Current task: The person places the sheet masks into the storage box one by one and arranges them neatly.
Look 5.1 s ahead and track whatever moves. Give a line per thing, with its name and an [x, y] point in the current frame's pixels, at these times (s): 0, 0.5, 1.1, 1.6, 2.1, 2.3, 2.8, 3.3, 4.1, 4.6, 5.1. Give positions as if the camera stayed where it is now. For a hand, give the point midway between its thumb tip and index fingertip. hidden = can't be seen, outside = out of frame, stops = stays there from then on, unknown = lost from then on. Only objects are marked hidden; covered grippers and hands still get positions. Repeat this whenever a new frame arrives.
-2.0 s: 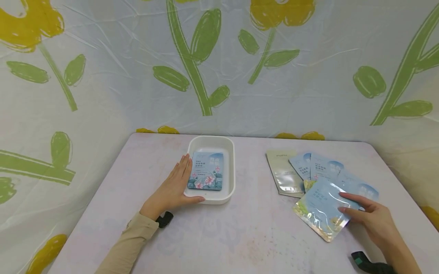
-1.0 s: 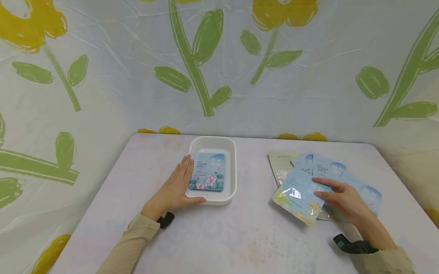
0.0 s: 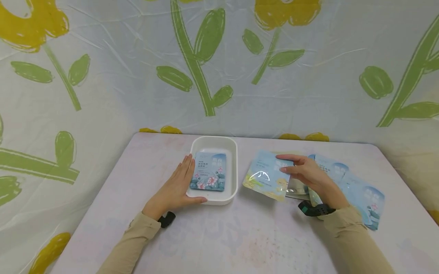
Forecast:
blue sheet mask packet with yellow flowers: [268, 175] [251, 169] [226, 167] [211, 169] stops
right hand: [284, 164] [265, 158] [240, 153] [224, 155] [220, 156] [221, 156] [224, 157] [225, 157] [221, 157] [224, 152] [241, 154]

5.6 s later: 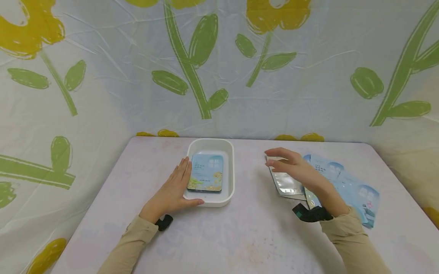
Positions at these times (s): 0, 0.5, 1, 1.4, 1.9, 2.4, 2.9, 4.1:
blue sheet mask packet with yellow flowers: [335, 201] [335, 201] [335, 201] [335, 201] [335, 201] [333, 201] [332, 201] [327, 193]
right hand: [275, 159] [319, 162] [349, 175] [361, 185] [359, 193] [355, 198] [356, 196] [352, 191]

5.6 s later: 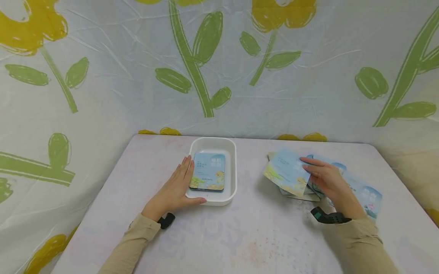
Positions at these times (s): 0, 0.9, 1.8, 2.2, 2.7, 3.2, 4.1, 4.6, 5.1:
blue sheet mask packet with yellow flowers: [289, 172] [251, 159] [215, 163] [209, 168] stops
right hand: [310, 163] [269, 146] [233, 148] [225, 152] [225, 154] [225, 155] [230, 150] [259, 144] [299, 144]

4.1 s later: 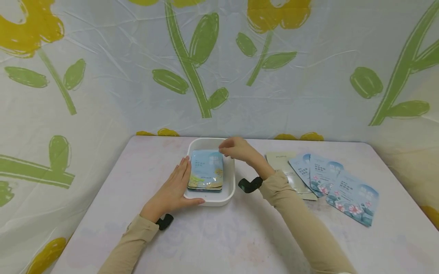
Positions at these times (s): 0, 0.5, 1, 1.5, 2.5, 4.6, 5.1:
right hand: [227, 150] [256, 144] [295, 143] [336, 150] [365, 189] unknown

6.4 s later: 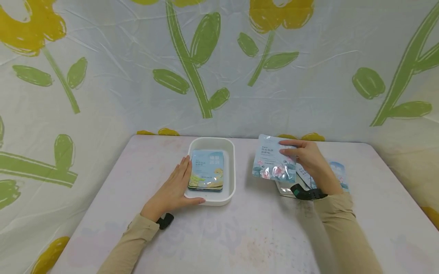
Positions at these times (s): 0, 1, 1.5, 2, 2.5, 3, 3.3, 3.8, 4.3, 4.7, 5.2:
blue sheet mask packet with pink lotus: [275, 158] [225, 163] [212, 166] [206, 167] stops
right hand: [286, 148] [235, 150] [224, 153] [220, 158] [218, 155] [221, 151] [231, 146] [258, 141] [294, 140] [322, 144] [348, 160]

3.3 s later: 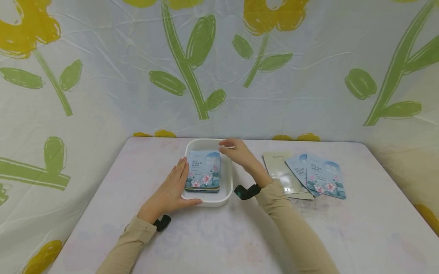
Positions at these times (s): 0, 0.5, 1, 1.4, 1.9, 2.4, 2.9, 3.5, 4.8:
blue sheet mask packet with pink lotus: [325, 177] [325, 177] [325, 177] [325, 177] [325, 177] [325, 177] [325, 177] [324, 177] [317, 169]
right hand: [227, 147] [253, 141] [289, 140] [317, 144] [343, 160] [338, 169] [338, 172] [337, 170] [328, 159]

